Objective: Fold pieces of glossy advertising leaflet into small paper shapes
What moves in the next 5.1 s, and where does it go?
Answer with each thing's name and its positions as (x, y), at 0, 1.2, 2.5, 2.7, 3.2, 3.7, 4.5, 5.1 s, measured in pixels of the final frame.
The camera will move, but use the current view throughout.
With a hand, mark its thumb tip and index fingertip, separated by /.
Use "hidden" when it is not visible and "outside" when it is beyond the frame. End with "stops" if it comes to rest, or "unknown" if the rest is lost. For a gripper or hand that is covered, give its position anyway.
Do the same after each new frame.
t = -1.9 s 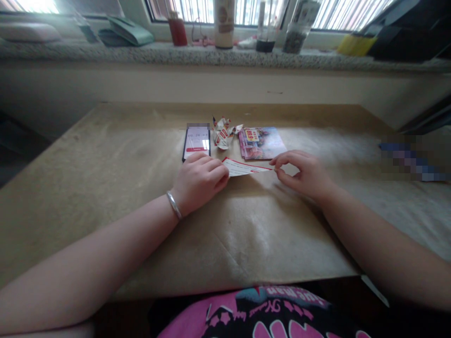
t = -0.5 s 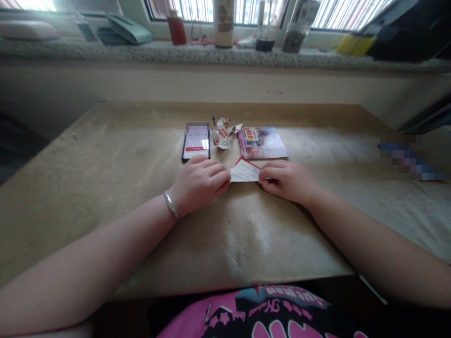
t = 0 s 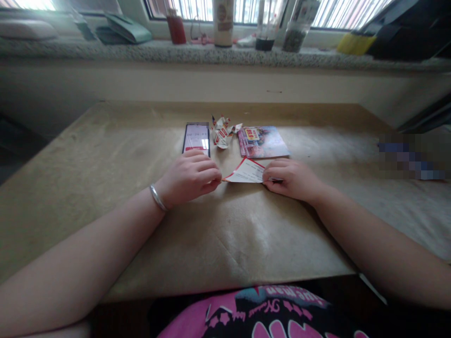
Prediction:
folded glossy leaflet piece: (246, 173) (237, 187) (241, 194) (242, 196) (243, 188) (244, 188) (232, 188) (238, 188)
left hand: (220, 179)/(217, 180) (227, 184)/(230, 168) (237, 192)/(243, 189) (238, 193)/(246, 186) (230, 185)/(233, 175) (227, 179)/(229, 170) (205, 177)/(209, 175) (233, 202)/(243, 188)
right hand: (267, 181)/(265, 185) (256, 181)/(255, 183) (249, 191)/(247, 184) (248, 188)/(246, 186) (266, 186)/(261, 189) (261, 189)/(257, 191) (266, 187)/(262, 189) (269, 184)/(264, 186)

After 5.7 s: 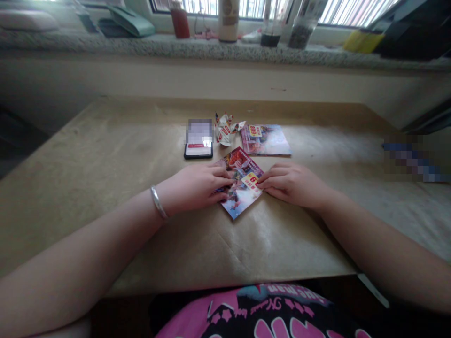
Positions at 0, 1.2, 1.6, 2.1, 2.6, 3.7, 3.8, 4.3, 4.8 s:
folded glossy leaflet piece: (240, 183) (239, 178) (239, 172) (239, 173) (238, 172) (238, 169) stops
left hand: (227, 196)/(236, 186) (231, 201)/(244, 190) (237, 190)/(239, 193) (231, 180)/(227, 184) (228, 177)/(222, 179) (229, 187)/(230, 180) stops
right hand: (265, 189)/(259, 191) (260, 186)/(258, 188) (260, 190)/(256, 191) (260, 186)/(254, 182) (256, 185)/(245, 179) (261, 182)/(249, 179) (260, 182)/(249, 180) (256, 182)/(242, 180) (256, 183)/(246, 182)

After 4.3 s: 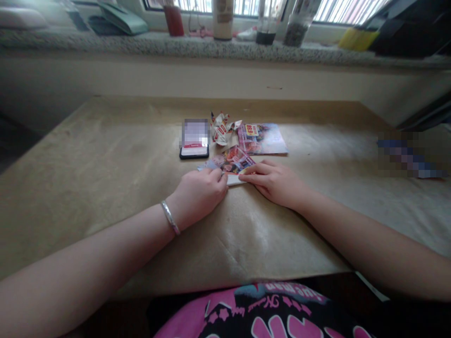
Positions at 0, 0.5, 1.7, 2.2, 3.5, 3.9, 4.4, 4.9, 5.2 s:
left hand: (225, 186)/(223, 182) (225, 186)/(225, 179) (229, 187)/(230, 178) (230, 189)/(232, 178) (239, 197)/(244, 180) stops
right hand: (252, 181)/(239, 180) (252, 182)/(242, 181) (254, 180)/(242, 179) (262, 180)/(254, 180) (260, 182)/(251, 181) (269, 179)/(262, 182) (277, 178)/(270, 183) (280, 179)/(273, 183) (279, 174)/(270, 176)

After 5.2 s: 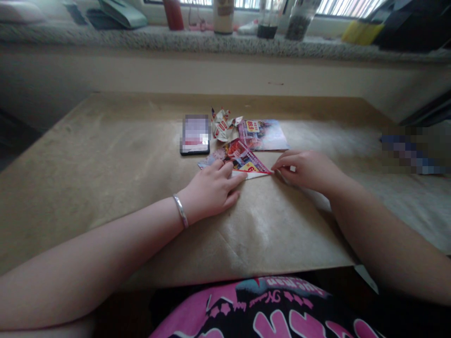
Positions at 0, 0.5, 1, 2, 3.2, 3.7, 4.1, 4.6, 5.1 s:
left hand: (240, 193)/(246, 175) (240, 193)/(246, 174) (240, 193)/(246, 176) (228, 192)/(239, 186) unknown
right hand: (280, 170)/(272, 172) (267, 177)/(258, 179) (259, 180)/(248, 180) (260, 181)/(250, 181) (259, 180)/(251, 182) (251, 179)/(246, 176) (247, 179)/(246, 179) (251, 178)/(250, 181) (252, 179)/(252, 183)

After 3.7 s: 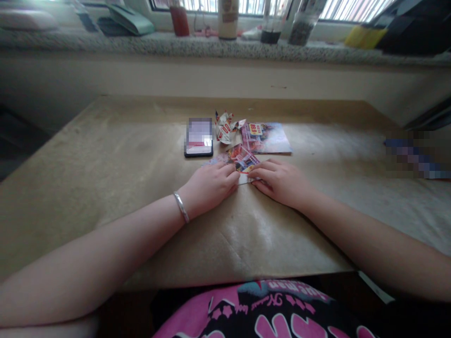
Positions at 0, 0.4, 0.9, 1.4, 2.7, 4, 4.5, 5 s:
left hand: (237, 185)/(233, 182) (234, 182)/(233, 184) (242, 182)/(238, 182) (245, 181)/(238, 181) (239, 177)/(233, 179) (245, 183)/(240, 183) (239, 181)/(235, 182) (230, 179)/(228, 182)
right hand: (254, 182)/(249, 179) (250, 182)/(249, 181) (254, 181)/(253, 184) (255, 181)/(255, 185) (275, 173)/(274, 175) (251, 183)/(254, 186) (258, 185)/(259, 188) (261, 185)/(261, 190)

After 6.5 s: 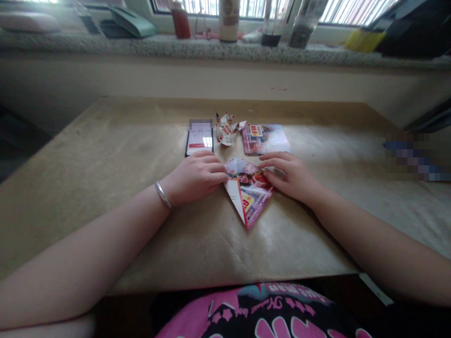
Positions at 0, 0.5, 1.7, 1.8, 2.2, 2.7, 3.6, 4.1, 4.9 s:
folded glossy leaflet piece: (247, 190) (245, 190) (255, 169) (255, 170) (252, 171) (248, 168) (258, 173) (258, 172) (254, 173)
left hand: (225, 180)/(226, 184) (235, 196)/(240, 191) (238, 198)/(245, 181) (239, 200)/(246, 182) (237, 187)/(237, 183) (231, 179)/(228, 181) (232, 191)/(248, 176) (235, 188)/(245, 181) (238, 193)/(252, 185)
right hand: (266, 174)/(258, 171) (263, 187)/(253, 180) (271, 164)/(267, 163) (272, 164)/(267, 163) (265, 177)/(263, 175) (263, 191)/(251, 181) (266, 176)/(270, 182) (267, 175)/(274, 179) (260, 179)/(259, 178)

